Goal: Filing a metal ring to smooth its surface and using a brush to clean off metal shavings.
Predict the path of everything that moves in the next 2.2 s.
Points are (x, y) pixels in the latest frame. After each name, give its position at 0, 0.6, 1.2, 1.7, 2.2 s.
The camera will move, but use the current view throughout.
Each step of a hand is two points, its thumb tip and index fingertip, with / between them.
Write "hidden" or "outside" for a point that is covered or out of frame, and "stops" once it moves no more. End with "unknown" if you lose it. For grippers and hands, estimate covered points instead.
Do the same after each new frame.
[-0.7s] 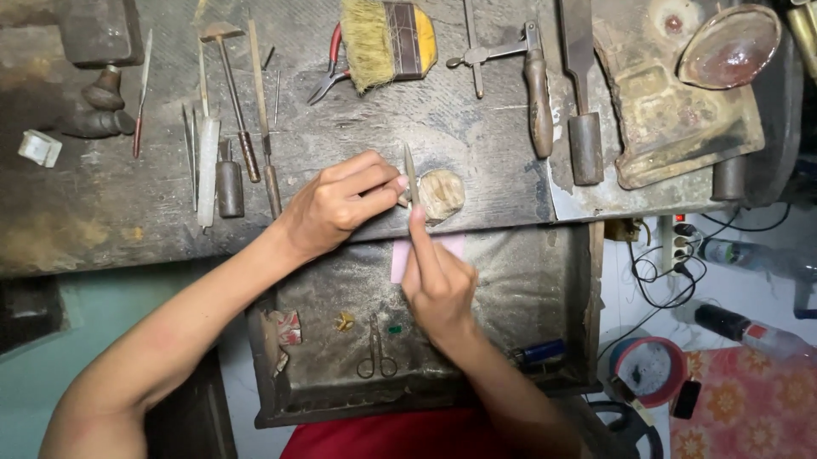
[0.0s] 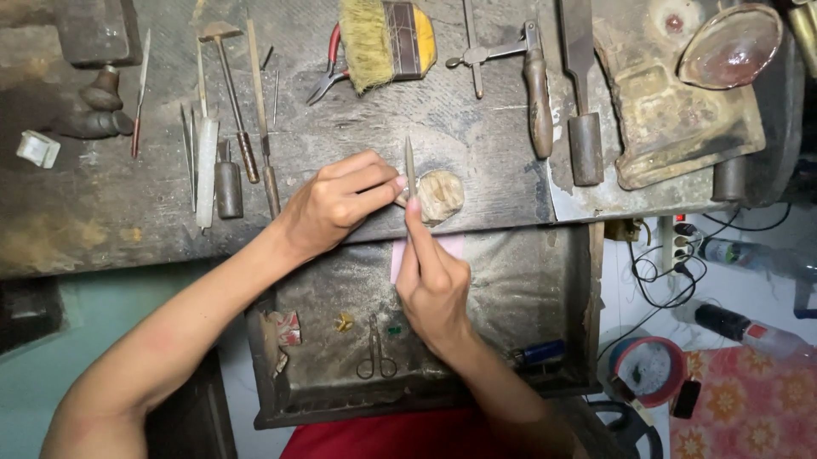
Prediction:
slim metal hand file: (411, 177) (414, 211) (413, 189) (414, 223) (413, 211)
right hand: (418, 235)/(411, 205) (410, 252)/(406, 226) (414, 248)/(410, 220) (414, 272)/(408, 246) (417, 257)/(409, 232)

